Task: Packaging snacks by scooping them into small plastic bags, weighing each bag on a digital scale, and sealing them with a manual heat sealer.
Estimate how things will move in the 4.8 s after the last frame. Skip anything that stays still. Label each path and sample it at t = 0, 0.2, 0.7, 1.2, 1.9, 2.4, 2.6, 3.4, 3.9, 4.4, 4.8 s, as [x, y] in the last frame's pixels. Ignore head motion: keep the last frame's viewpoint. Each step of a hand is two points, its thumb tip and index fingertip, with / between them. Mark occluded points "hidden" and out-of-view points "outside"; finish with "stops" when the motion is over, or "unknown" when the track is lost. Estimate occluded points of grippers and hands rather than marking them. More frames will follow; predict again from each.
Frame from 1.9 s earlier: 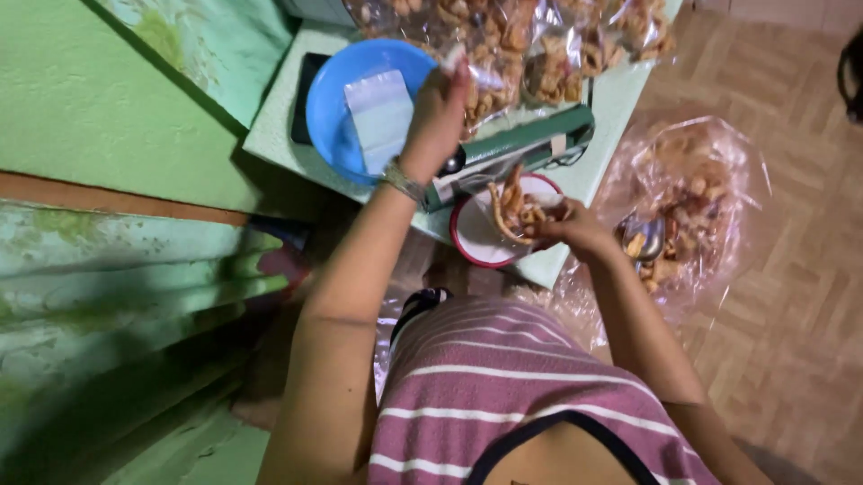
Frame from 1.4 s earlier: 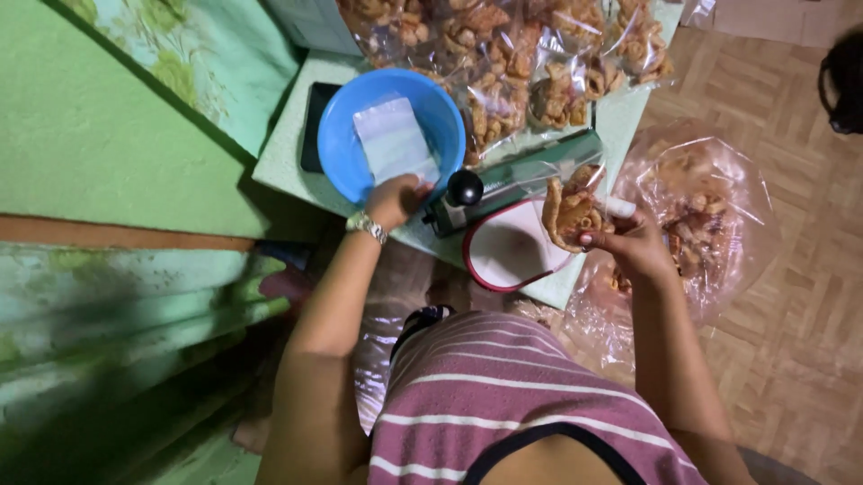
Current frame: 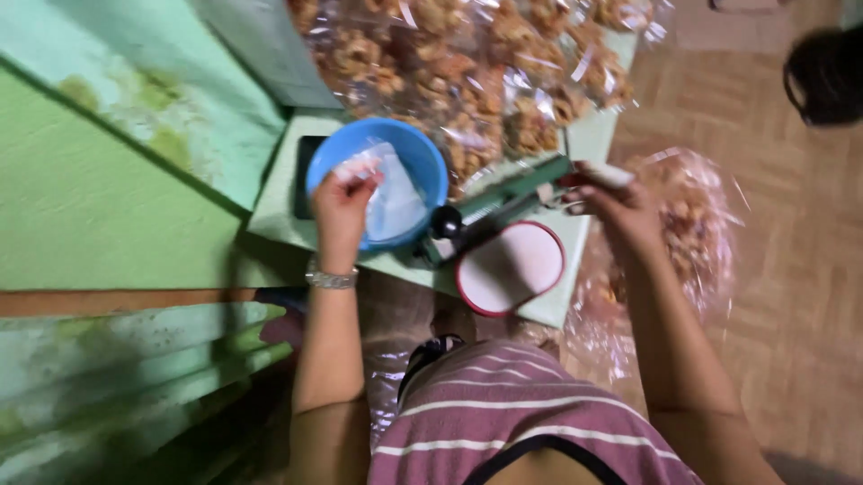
metal scoop: [648, 272] [648, 272] [643, 270] [702, 281] [681, 292] [676, 310] [667, 310] [674, 312] [674, 312] [642, 304] [631, 292]
small clear snack bag: [384, 186] [480, 191] [677, 303] [576, 367] [590, 344] [576, 366] [603, 361] [693, 314] [685, 307] [683, 304] [688, 293]
left hand: [378, 176]/[368, 173] [493, 186]/[479, 170] [679, 309]/[684, 294] [576, 387]/[577, 383] [605, 340]/[581, 324] [570, 368]/[562, 359] [595, 363]/[592, 355] [690, 320]/[681, 319] [679, 310]/[680, 309] [676, 305]/[671, 305] [678, 295]/[677, 295]
right hand: [577, 192]/[581, 164] [725, 229]/[745, 217] [639, 306]/[645, 308] [723, 319]/[722, 319] [701, 314]/[703, 317] [699, 329]/[702, 333] [687, 336]/[692, 336] [689, 346]/[692, 349] [693, 342]/[695, 342] [652, 332]/[650, 336] [639, 308]/[640, 304]

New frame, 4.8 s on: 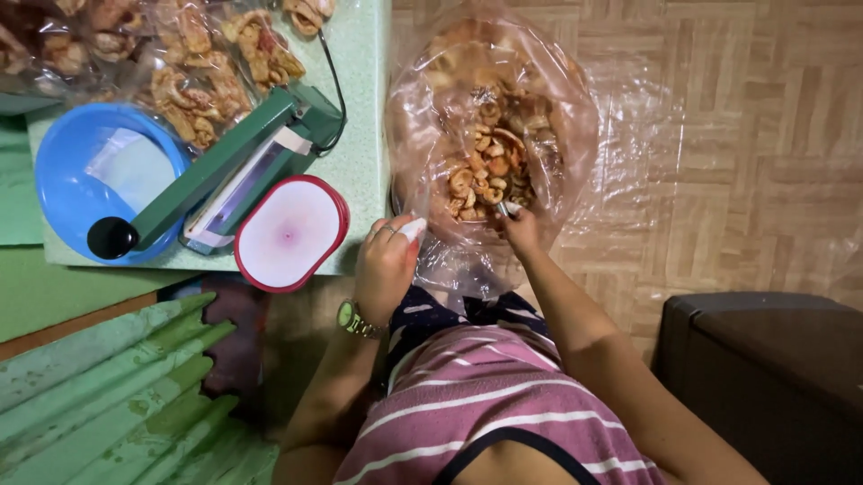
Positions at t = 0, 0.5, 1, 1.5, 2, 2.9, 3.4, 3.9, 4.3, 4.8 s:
metal scoop: [496, 194] [500, 192] [523, 184] [533, 186] [516, 188] [518, 161] [540, 162] hidden hidden hidden
small clear snack bag: [426, 226] [424, 205] [456, 179] [482, 171] [487, 176] [505, 171] [482, 160] [469, 176] [459, 172] [475, 182]
left hand: [413, 233]/[414, 233] [413, 221]/[418, 206] [456, 194]/[451, 184] [475, 177]/[473, 168] [478, 180]/[480, 171] [492, 191]/[498, 180] [462, 173]/[455, 145] [445, 183]/[441, 177] [437, 173]/[428, 160] [419, 163]/[402, 141]
right hand: [497, 214]/[504, 207] [505, 226]/[511, 215] [536, 229]/[539, 206] [572, 231]/[586, 221] [544, 218]/[564, 213] [542, 173]/[546, 169] [584, 191]/[597, 179] [504, 176]/[521, 166] [492, 193]/[487, 141] [523, 159]/[526, 139]

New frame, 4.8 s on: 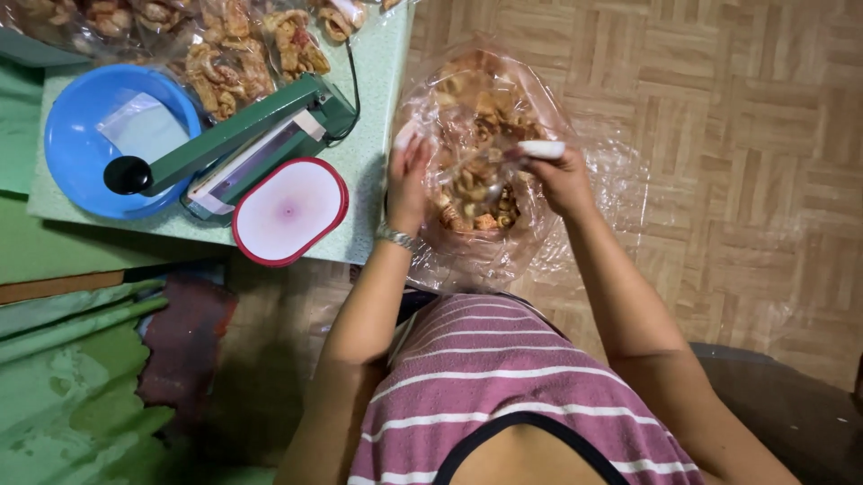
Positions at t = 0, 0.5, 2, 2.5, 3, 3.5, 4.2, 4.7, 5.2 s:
small clear snack bag: [472, 175] [459, 192] [433, 188] [378, 178] [270, 199] [386, 204] [404, 206] [392, 186] [340, 191]
left hand: [430, 142]/[415, 126] [433, 175]/[441, 173] [410, 185]/[417, 184] [383, 213]/[354, 175] [300, 226]/[265, 179] [393, 230]/[376, 200] [409, 227]/[389, 187] [396, 221]/[382, 176] [357, 213]/[340, 173]
right hand: [516, 160]/[520, 142] [491, 181]/[489, 160] [513, 142]/[530, 111] [370, 208]/[387, 144] [276, 237]/[268, 181] [514, 151]/[522, 148] [506, 127]/[520, 127] [451, 118]/[456, 68] [363, 180]/[370, 169]

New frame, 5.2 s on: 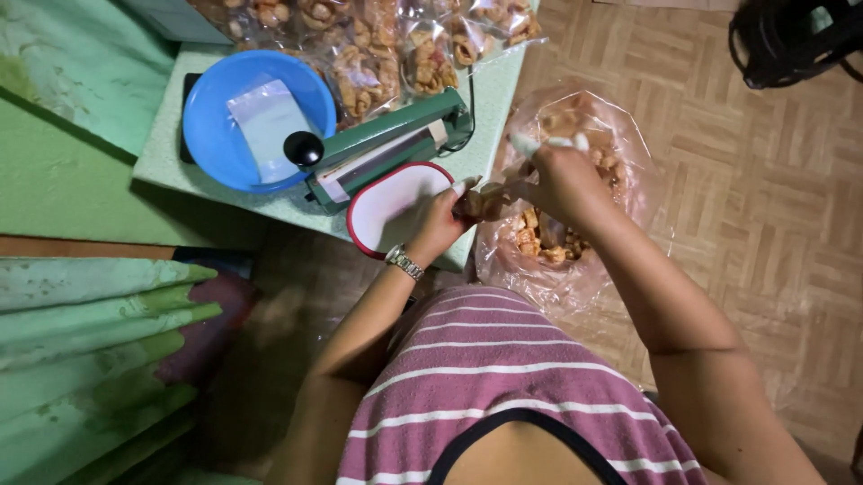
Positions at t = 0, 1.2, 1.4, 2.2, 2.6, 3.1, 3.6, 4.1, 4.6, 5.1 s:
small clear snack bag: [483, 201] [389, 183] [386, 185] [390, 190] [388, 188] [388, 186] [323, 197] [361, 190] [405, 185] [394, 177]
left hand: [487, 223]/[479, 185] [404, 212]/[372, 161] [373, 191]/[358, 162] [388, 174]/[381, 166] [380, 174]/[375, 166] [383, 176]/[379, 167] [290, 208]/[270, 201] [313, 180]/[294, 157] [348, 151]/[358, 134] [336, 126]/[323, 110]
right hand: [518, 193]/[524, 184] [411, 204]/[424, 153] [406, 190]/[411, 151] [395, 176]/[389, 139] [388, 174]/[378, 133] [390, 172]/[377, 133] [323, 181]/[324, 173] [337, 134]/[337, 131] [383, 122]/[384, 124] [367, 112]/[380, 113]

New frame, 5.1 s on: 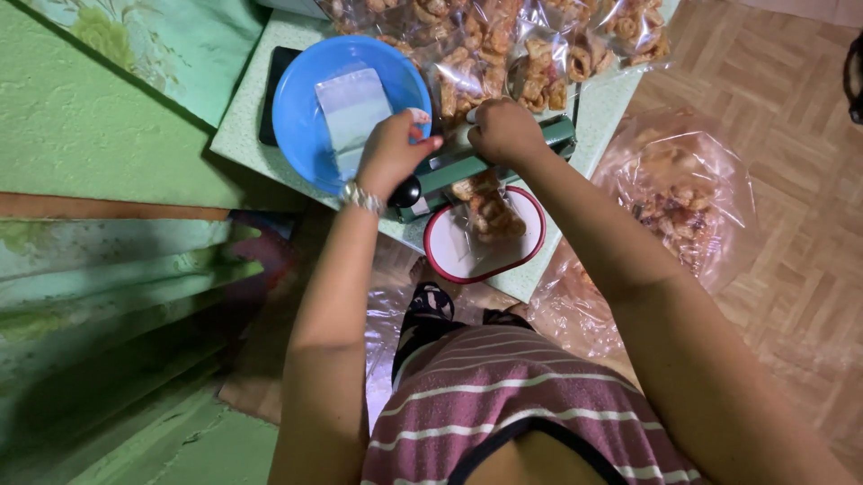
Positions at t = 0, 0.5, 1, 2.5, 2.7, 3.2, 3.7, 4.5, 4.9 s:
small clear snack bag: [488, 206] [486, 209] [485, 207] [492, 213] [510, 226] [734, 157] outside hidden hidden
left hand: [440, 146]/[427, 124] [434, 119]/[411, 130] [434, 113]/[412, 131] [491, 229]/[467, 203] [515, 253]/[492, 223] [354, 185]/[347, 173] [394, 156]/[383, 151] [349, 117]/[339, 100] [327, 83]/[329, 101]
right hand: [475, 135]/[486, 135] [476, 133]/[483, 129] [475, 129]/[485, 127] [495, 241]/[503, 212] [516, 259]/[527, 222] [704, 176]/[729, 165] outside [672, 169]/[682, 155] [655, 199]/[659, 184]

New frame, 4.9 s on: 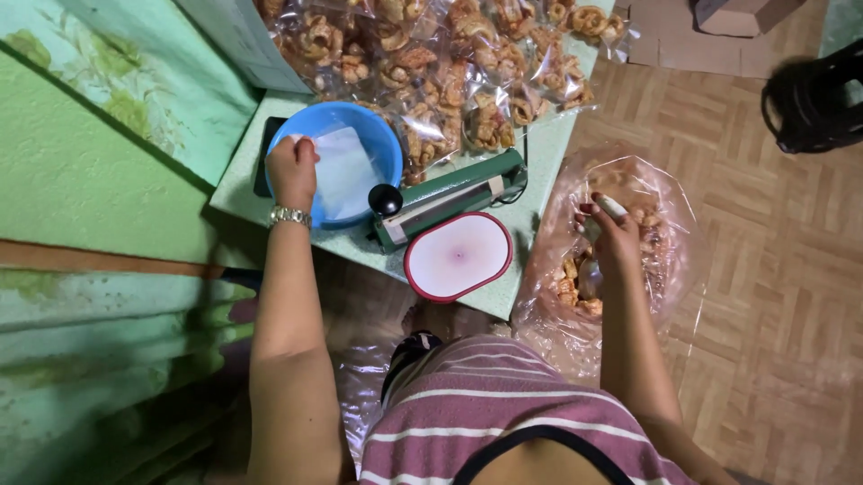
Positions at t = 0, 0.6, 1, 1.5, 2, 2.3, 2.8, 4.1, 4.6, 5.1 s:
metal scoop: [589, 273] [589, 273] [589, 273] [589, 273] [589, 273] [602, 282] [622, 295] [584, 286] [599, 289] [657, 299]
small clear snack bag: [328, 159] [342, 147] [559, 228] [581, 304] [556, 289] [560, 298] [553, 309] [579, 307] [593, 273] [620, 266]
left hand: [310, 137]/[312, 151] [334, 125]/[329, 92] [566, 232]/[555, 218] [579, 306]/[574, 305] [562, 322]/[565, 313] [553, 325]/[563, 317] [546, 316]/[547, 309] [578, 314]/[580, 306] [592, 286]/[585, 289] [612, 267]/[614, 268]
right hand: [594, 208]/[596, 197] [584, 211]/[585, 197] [561, 231]/[600, 180] [594, 284]/[603, 264] [626, 288]/[634, 283] [590, 244]/[600, 241] [636, 301]/[641, 300] [587, 299]/[593, 294] [601, 317]/[612, 309] [685, 331]/[692, 320]

